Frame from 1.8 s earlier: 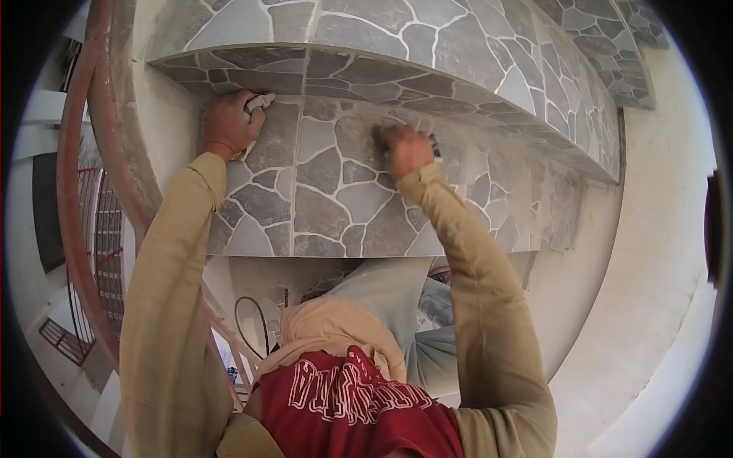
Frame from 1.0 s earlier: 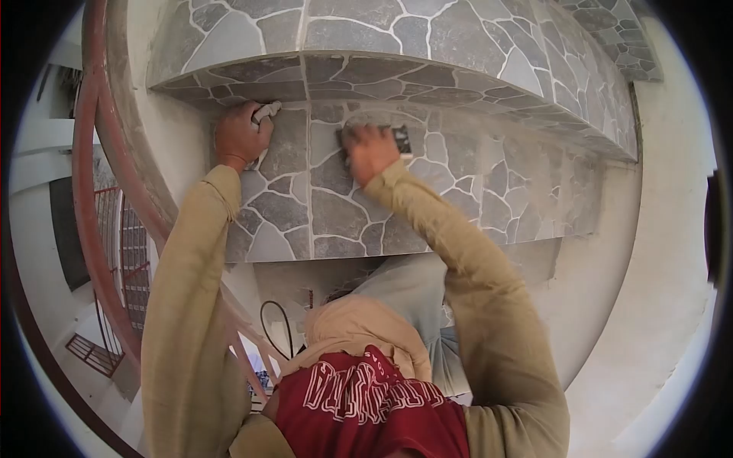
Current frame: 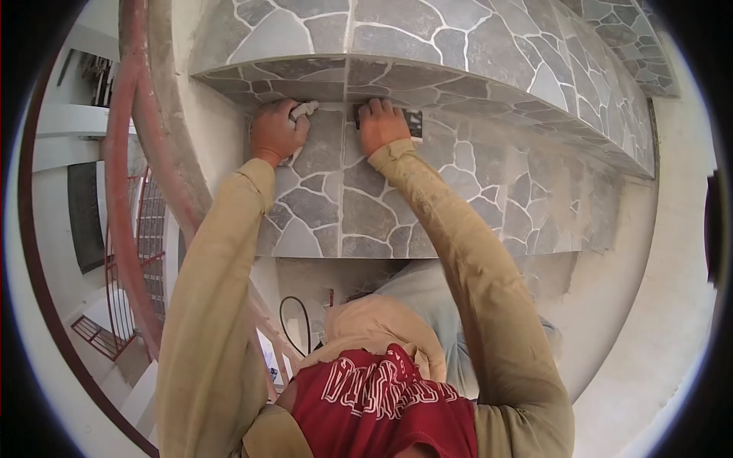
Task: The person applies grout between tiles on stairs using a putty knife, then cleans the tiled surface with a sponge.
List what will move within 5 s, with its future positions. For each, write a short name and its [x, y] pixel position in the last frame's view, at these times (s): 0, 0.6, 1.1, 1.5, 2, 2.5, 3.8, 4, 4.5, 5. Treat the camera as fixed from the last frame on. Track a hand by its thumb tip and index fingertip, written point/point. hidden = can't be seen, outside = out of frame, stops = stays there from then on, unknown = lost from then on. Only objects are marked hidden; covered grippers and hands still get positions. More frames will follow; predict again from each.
flat black putty knife: [394, 123] [378, 135] [476, 148] [423, 133] [408, 137] [408, 136] [405, 137] [407, 135] [410, 137] [424, 135]
right hand: [363, 123]/[365, 116] [337, 136]/[340, 129] [465, 148]/[462, 138] [405, 140]/[400, 132] [391, 143]/[390, 133] [392, 139]/[391, 129] [387, 130]/[387, 122] [388, 132]/[389, 124] [386, 136]/[387, 125] [408, 134]/[405, 123]

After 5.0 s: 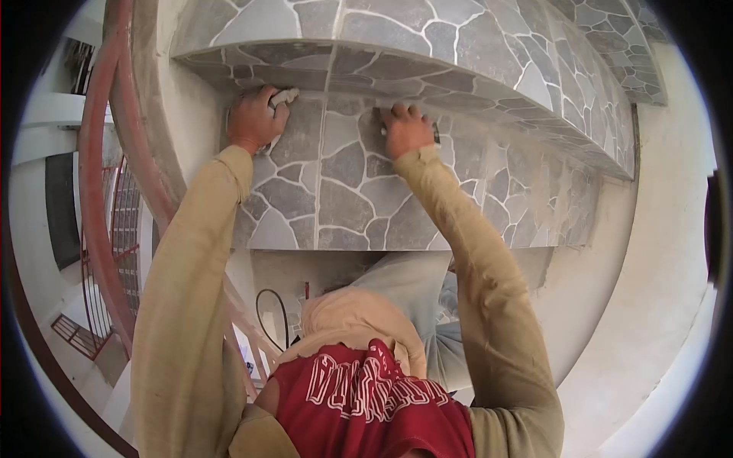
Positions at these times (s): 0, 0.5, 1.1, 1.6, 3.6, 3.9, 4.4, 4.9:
crumpled white-gray rag: [281, 100] [280, 99] [270, 102] [513, 179] [530, 190] [406, 144] [563, 211] [373, 116]
flat black putty knife: [405, 127] [404, 126] [549, 265] [585, 294] [580, 275] [577, 287] [579, 279] [575, 295]
left hand: [281, 101]/[276, 92] [282, 102]/[278, 96] [291, 111]/[275, 106] [494, 178]/[509, 175] [514, 182]/[519, 178] [395, 167]/[407, 159] [544, 220]/[556, 210] [400, 119]/[384, 100]
right hand: [388, 125]/[386, 115] [386, 126]/[386, 116] [548, 271]/[551, 252] [578, 299]/[590, 286] [575, 283]/[583, 270] [575, 290]/[582, 280] [581, 280]/[585, 271] [575, 298]/[579, 288]

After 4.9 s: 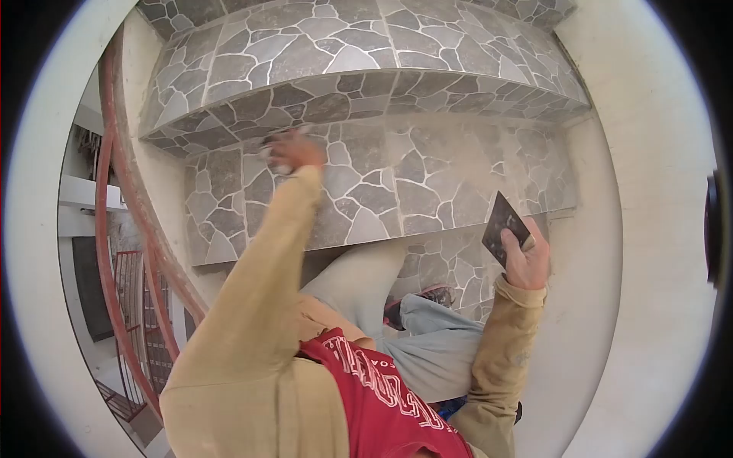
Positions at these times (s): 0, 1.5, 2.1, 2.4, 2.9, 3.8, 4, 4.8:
crumpled white-gray rag: [278, 149] [266, 145] [259, 146] [335, 136] [224, 153] [300, 138] [371, 135] [436, 127]
flat black putty knife: [505, 229] [514, 238] [500, 226] [502, 223] [505, 236] [510, 232] [490, 203] [487, 200]
left hand: [300, 144]/[283, 135] [277, 151]/[281, 140] [256, 156]/[266, 150] [330, 149]/[336, 132] [234, 164]/[240, 154] [304, 145]/[293, 134] [367, 147]/[366, 134] [415, 136]/[420, 126]
right hand: [507, 232]/[509, 218] [516, 243]/[516, 229] [502, 227]/[501, 219] [503, 222]/[502, 218] [511, 234]/[509, 222] [515, 234]/[514, 225] [492, 204]/[490, 196] [488, 199]/[490, 188]

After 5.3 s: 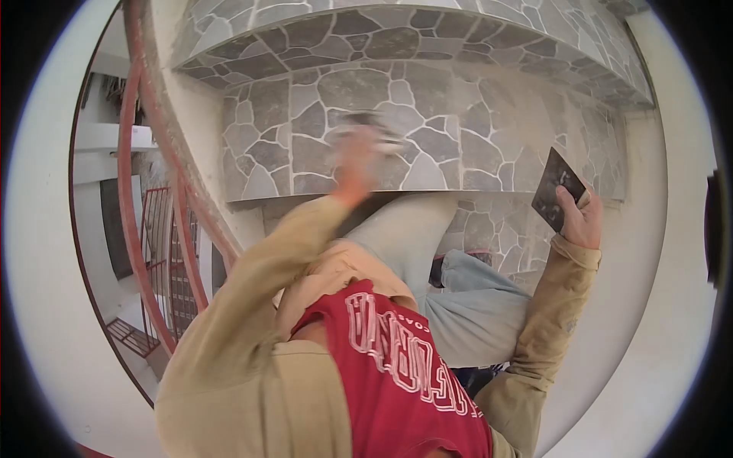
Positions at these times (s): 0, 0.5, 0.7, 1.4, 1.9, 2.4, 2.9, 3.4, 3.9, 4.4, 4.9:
crumpled white-gray rag: [369, 131] [369, 73] [347, 78] [351, 65] stops
flat black putty knife: [558, 190] [565, 198] [501, 194] [471, 99] [462, 111] [464, 105] [491, 84] [486, 84] [497, 85] [531, 98] [410, 72]
left hand: [379, 158]/[383, 139] [367, 92]/[374, 80] [340, 86]/[339, 77] [348, 74]/[340, 65] stops
right hand: [560, 189]/[559, 178] [567, 195]/[571, 185] [488, 189]/[488, 178] [459, 107]/[460, 104] [451, 118]/[456, 117] [468, 106]/[473, 106] [489, 92]/[489, 90] [489, 87]/[491, 86] [498, 86]/[497, 88] [528, 99]/[529, 100] [427, 76]/[429, 74]

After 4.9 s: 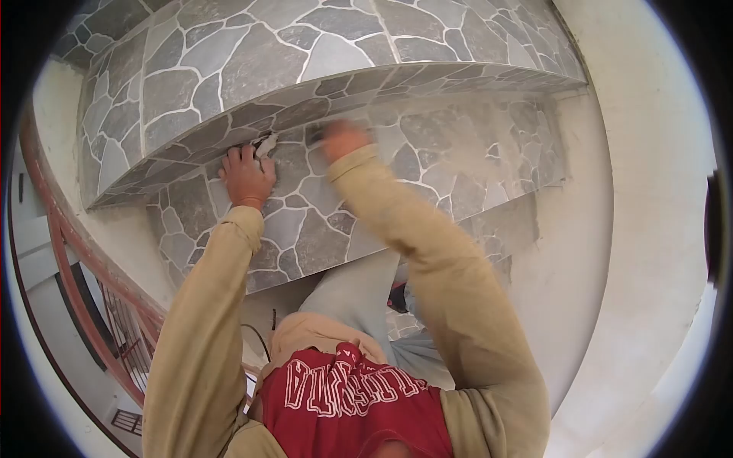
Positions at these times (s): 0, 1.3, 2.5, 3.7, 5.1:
crumpled white-gray rag: [265, 145] [263, 146] [261, 146] [241, 163] [244, 162]
flat black putty knife: [328, 135] [338, 128] [329, 127] [352, 113] [331, 140]
left hand: [264, 159]/[253, 150] [262, 160]/[251, 151] [260, 158]/[250, 149] [240, 179]/[231, 168] [239, 176]/[231, 166]
right hand: [347, 135]/[348, 131] [341, 134]/[339, 127] [333, 123]/[328, 118] [362, 122]/[348, 114] [338, 141]/[337, 132]

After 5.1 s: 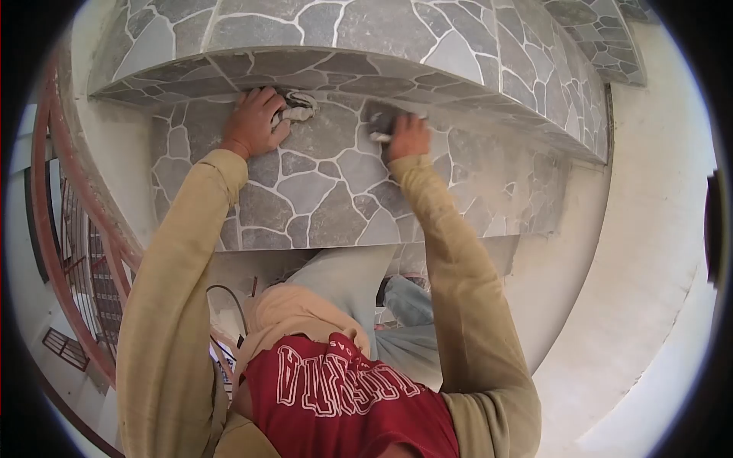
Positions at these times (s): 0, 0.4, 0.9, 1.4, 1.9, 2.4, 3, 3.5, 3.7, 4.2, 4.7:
crumpled white-gray rag: [295, 108] [295, 106] [295, 108] [256, 106] [256, 105] [257, 104] [257, 104] [257, 106] [255, 105] [282, 154] [280, 152]
flat black putty knife: [386, 123] [393, 123] [406, 124] [331, 135] [376, 132] [363, 133] [352, 134] [393, 127] [486, 146] [431, 102] [339, 95]
left hand: [283, 121]/[280, 106] [283, 122]/[279, 109] [283, 120]/[280, 107] [247, 120]/[241, 108] [247, 117]/[242, 104] [249, 118]/[243, 105] [249, 117]/[243, 105] [250, 119]/[244, 106] [249, 117]/[242, 105] [272, 173]/[267, 156] [273, 172]/[269, 157]
right hand: [394, 127]/[395, 118] [400, 128]/[404, 122] [413, 137]/[417, 128] [340, 147]/[334, 124] [377, 141]/[375, 129] [361, 140]/[362, 124] [363, 135]/[364, 124] [411, 134]/[413, 122] [487, 151]/[484, 148] [438, 115]/[432, 108] [347, 102]/[344, 96]

